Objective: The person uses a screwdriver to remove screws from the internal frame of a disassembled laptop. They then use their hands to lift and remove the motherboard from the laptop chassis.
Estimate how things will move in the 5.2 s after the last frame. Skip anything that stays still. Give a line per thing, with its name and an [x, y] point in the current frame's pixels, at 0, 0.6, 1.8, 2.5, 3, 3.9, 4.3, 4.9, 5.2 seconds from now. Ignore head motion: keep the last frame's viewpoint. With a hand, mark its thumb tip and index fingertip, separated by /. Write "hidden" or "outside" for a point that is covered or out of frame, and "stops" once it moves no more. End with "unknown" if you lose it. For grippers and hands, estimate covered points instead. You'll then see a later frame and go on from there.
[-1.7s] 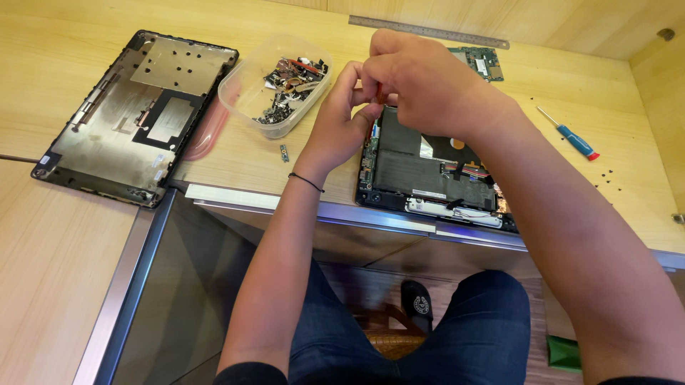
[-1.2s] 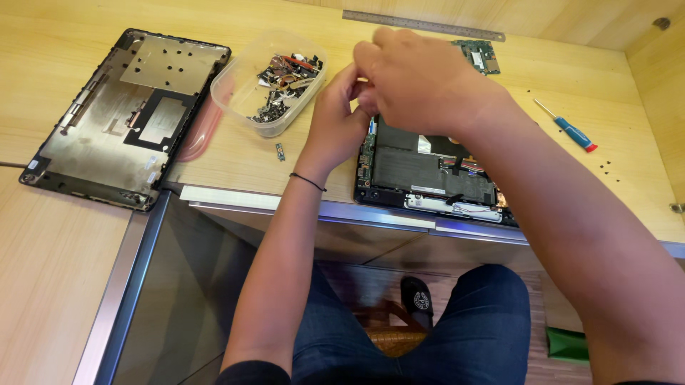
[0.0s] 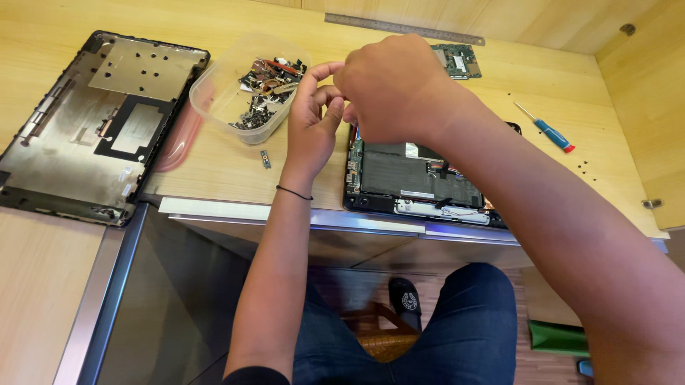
red screwdriver with clear collar: [353, 120] [406, 103] [624, 204] [525, 267] [524, 275] [535, 308] [534, 309] [533, 309] [534, 315]
left hand: [343, 96]/[341, 69] [337, 115]/[351, 109] [353, 148]/[368, 127] [495, 231]/[504, 229] [443, 219]/[441, 219] [446, 255]/[449, 255] [449, 256]/[453, 255] [451, 255]/[454, 256] [455, 254]/[455, 253]
right hand: [351, 109]/[372, 105] [407, 88]/[438, 107] [631, 222]/[636, 211] [528, 282]/[530, 258] [525, 294]/[542, 276] [552, 334]/[553, 317] [553, 334]/[554, 317] [550, 337]/[553, 320] [539, 340]/[562, 338]

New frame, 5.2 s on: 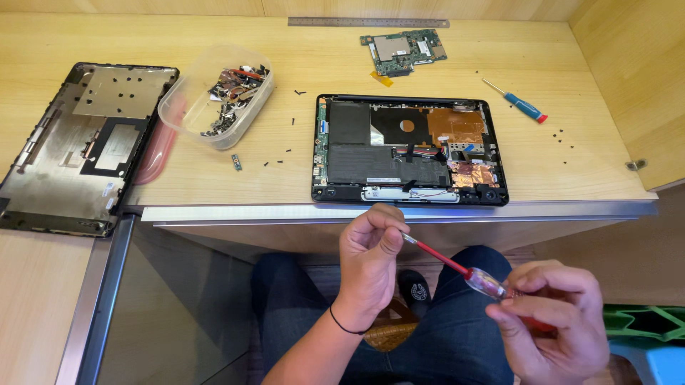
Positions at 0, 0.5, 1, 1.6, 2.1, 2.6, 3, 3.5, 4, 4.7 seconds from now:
red screwdriver with clear collar: [484, 283] [482, 265] [473, 162] [349, 67] [342, 68] [326, 65] [323, 59] [315, 61] [311, 60] [319, 63]
left hand: [398, 231]/[404, 231] [419, 242]/[414, 232] [413, 202]/[417, 169] [305, 97]/[312, 92] [308, 103]/[314, 100] [320, 97]/[321, 82] [321, 73]/[332, 73] [319, 72]/[305, 20] [316, 71]/[318, 47] [333, 73]/[286, 13]
right hand: [490, 307]/[510, 303] [498, 283]/[511, 277] [512, 164]/[549, 147] [355, 53]/[358, 21] [347, 55]/[348, 20] [314, 59]/[325, 41] [336, 48]/[295, 27] [322, 47]/[289, 45] [330, 60]/[301, 56] [322, 46]/[327, 42]

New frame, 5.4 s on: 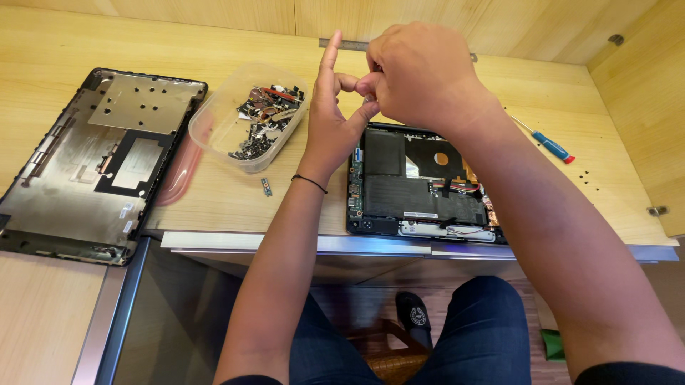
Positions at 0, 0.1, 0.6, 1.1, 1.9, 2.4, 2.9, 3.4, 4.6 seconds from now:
red screwdriver with clear collar: [370, 94] [374, 86] [381, 86] [368, 92] [667, 202] [654, 250] [647, 248] [641, 251] [460, 318]
left hand: [379, 103]/[334, 37] [374, 101]/[335, 39] [380, 106]/[357, 47] [382, 102]/[352, 50] [374, 108]/[383, 89] [377, 115]/[390, 104] [378, 118]/[395, 108] [389, 121]/[406, 112] [402, 292]/[401, 281]
right hand: [377, 78]/[386, 79] [368, 71]/[400, 84] [382, 87]/[372, 91] [367, 87]/[376, 85] [680, 216]/outside [659, 265]/[670, 260] [663, 263]/[669, 257] [678, 265]/[652, 264] [478, 330]/[462, 310]

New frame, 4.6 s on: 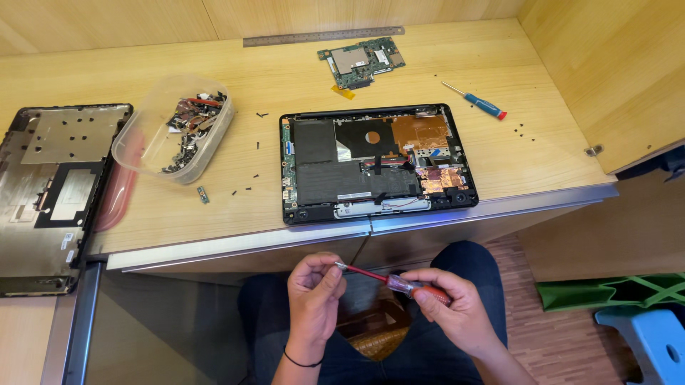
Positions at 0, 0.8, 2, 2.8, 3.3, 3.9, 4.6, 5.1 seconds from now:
red screwdriver with clear collar: [400, 284] [471, 273] [492, 259] [486, 174] [481, 174] [474, 174] [448, 156] [449, 146]
left hand: [339, 270]/[336, 260] [356, 265]/[340, 255] [376, 270]/[365, 245] [398, 218]/[415, 204] [397, 217]/[417, 201] [398, 217]/[416, 201] [400, 217]/[414, 202] [448, 163]/[454, 150]
right hand: [416, 292]/[403, 276] [511, 285]/[532, 254] [531, 279]/[571, 257] [503, 165]/[526, 144] [499, 171]/[521, 141] [493, 173]/[512, 146] [427, 165]/[446, 130] [440, 151]/[482, 143]

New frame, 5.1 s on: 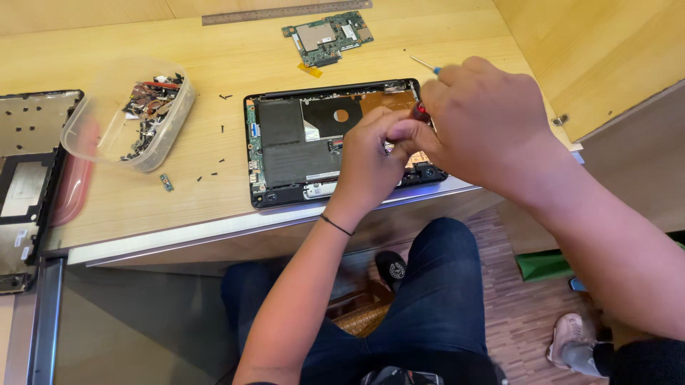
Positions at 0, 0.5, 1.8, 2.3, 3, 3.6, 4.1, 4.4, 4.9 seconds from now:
red screwdriver with clear collar: [415, 118] [421, 117] hidden [408, 139] [537, 147] [569, 130] [644, 130] [546, 169] [465, 239]
left hand: [416, 136]/[420, 122] [411, 144]/[411, 103] [419, 144]/[408, 88] [414, 145]/[408, 104] [424, 165]/[435, 145] [423, 170]/[438, 167] [416, 172]/[434, 169] [426, 173]/[442, 163] [419, 251]/[417, 244]
right hand: [406, 123]/[447, 113] [401, 124]/[440, 113] [430, 138]/[418, 130] [431, 146]/[396, 147] [543, 141]/[596, 137] [562, 138]/[571, 143] [661, 139]/[683, 145] [580, 165]/[590, 162] [483, 230]/[495, 218]

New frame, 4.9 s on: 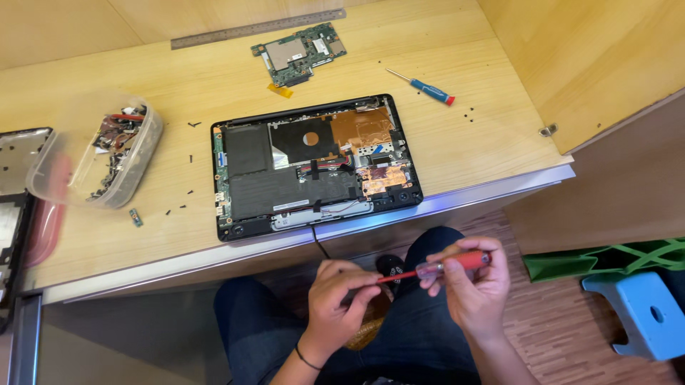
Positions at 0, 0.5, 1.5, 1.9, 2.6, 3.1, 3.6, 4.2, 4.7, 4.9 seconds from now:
red screwdriver with clear collar: [431, 271] [394, 305] [421, 319] [420, 326] [436, 275] [436, 135] [434, 109] [376, 104] [362, 111] [349, 117]
left hand: [379, 286]/[378, 279] [347, 314]/[347, 319] [338, 276]/[337, 266] [340, 276]/[338, 265] [336, 259]/[341, 233] [311, 182]/[323, 174] [348, 188]/[349, 151] [324, 195]/[334, 176] stops
right hand: [449, 262]/[462, 248] [406, 297]/[417, 282] [445, 328]/[481, 329] [445, 344]/[476, 336] [467, 291]/[501, 280] [462, 116]/[487, 109] [460, 88]/[476, 81] [388, 82]/[404, 51] [364, 98]/[377, 61] [346, 110]/[358, 69]

